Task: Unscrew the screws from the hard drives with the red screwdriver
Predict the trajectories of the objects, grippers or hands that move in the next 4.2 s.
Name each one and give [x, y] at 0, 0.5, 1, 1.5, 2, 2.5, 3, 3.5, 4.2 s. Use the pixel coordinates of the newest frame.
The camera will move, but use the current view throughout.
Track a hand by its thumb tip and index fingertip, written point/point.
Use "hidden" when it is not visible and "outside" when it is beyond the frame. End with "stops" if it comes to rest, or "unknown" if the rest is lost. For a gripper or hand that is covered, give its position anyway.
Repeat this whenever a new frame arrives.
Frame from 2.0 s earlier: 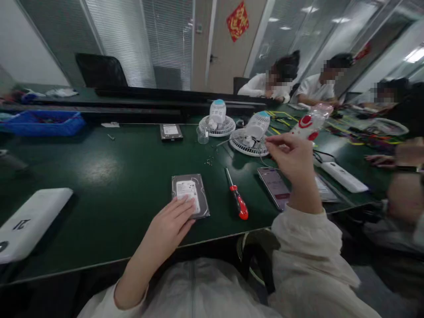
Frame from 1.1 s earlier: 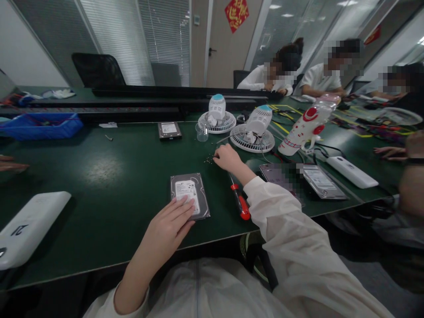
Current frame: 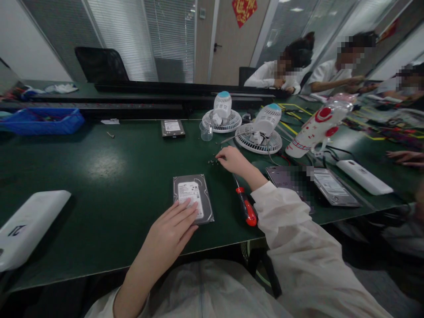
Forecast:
red and black screwdriver: [243, 197] [243, 197] [243, 197] [243, 197] [243, 197] [243, 197] [243, 197] [243, 197] [275, 181]
small metal screw: hidden hidden [212, 161] [202, 174] stops
right hand: [219, 159]/[215, 159] [214, 161]/[213, 162] [215, 161]/[213, 163] [204, 175]/[204, 177] [203, 174]/[203, 177] [204, 175]/[204, 179] [202, 176]/[203, 180] [232, 198]/[248, 195] [279, 180]/[304, 180]

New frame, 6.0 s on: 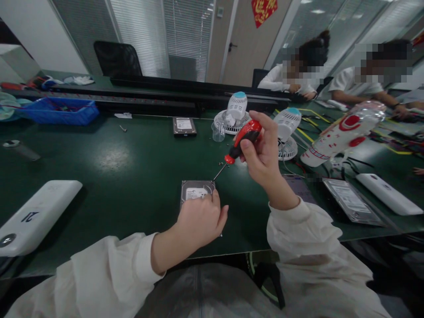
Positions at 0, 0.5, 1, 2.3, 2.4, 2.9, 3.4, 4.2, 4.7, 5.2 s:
left hand: [226, 206]/[216, 190] [225, 208]/[215, 192] [225, 208]/[215, 192] [230, 220]/[226, 212] [230, 220]/[226, 214] stops

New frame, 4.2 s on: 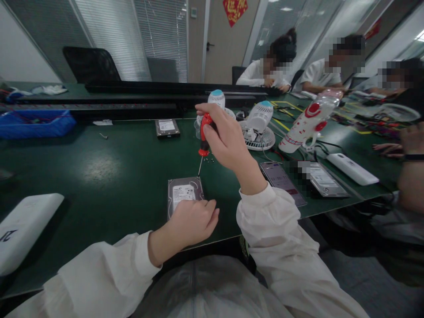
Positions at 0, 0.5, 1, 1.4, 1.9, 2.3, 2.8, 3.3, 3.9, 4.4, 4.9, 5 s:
right hand: [201, 122]/[194, 110] [198, 125]/[196, 109] [196, 127]/[196, 108] [193, 129]/[197, 111] [202, 126]/[194, 107] [201, 126]/[194, 106] [200, 126]/[197, 106] [196, 131]/[197, 117] [201, 129]/[194, 106] [196, 134]/[192, 112] [199, 132]/[200, 112] [196, 133]/[203, 103]

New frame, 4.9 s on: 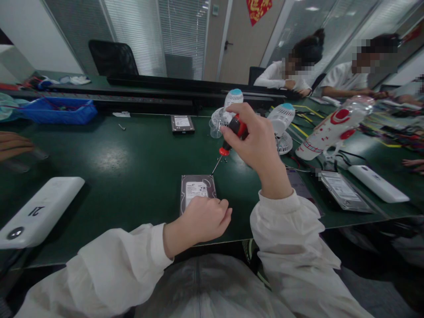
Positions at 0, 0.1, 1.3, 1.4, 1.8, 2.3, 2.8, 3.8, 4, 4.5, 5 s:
right hand: [221, 130]/[224, 109] [218, 130]/[229, 100] [221, 130]/[219, 112] [227, 128]/[218, 109] [225, 129]/[224, 111] [231, 126]/[225, 105] [229, 128]/[225, 100] [224, 131]/[226, 108] [231, 127]/[226, 103] [225, 131]/[225, 99] [223, 132]/[221, 106]

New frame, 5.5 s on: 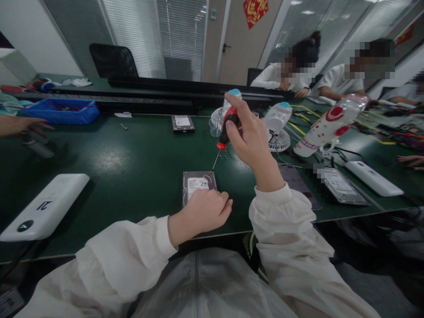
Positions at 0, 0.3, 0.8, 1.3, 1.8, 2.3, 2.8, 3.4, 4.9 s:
right hand: [226, 122]/[222, 98] [219, 123]/[228, 108] [226, 120]/[222, 106] [223, 121]/[224, 105] [224, 122]/[229, 108] [224, 121]/[229, 111] [231, 121]/[223, 101] [222, 127]/[222, 103] [227, 123]/[226, 107]

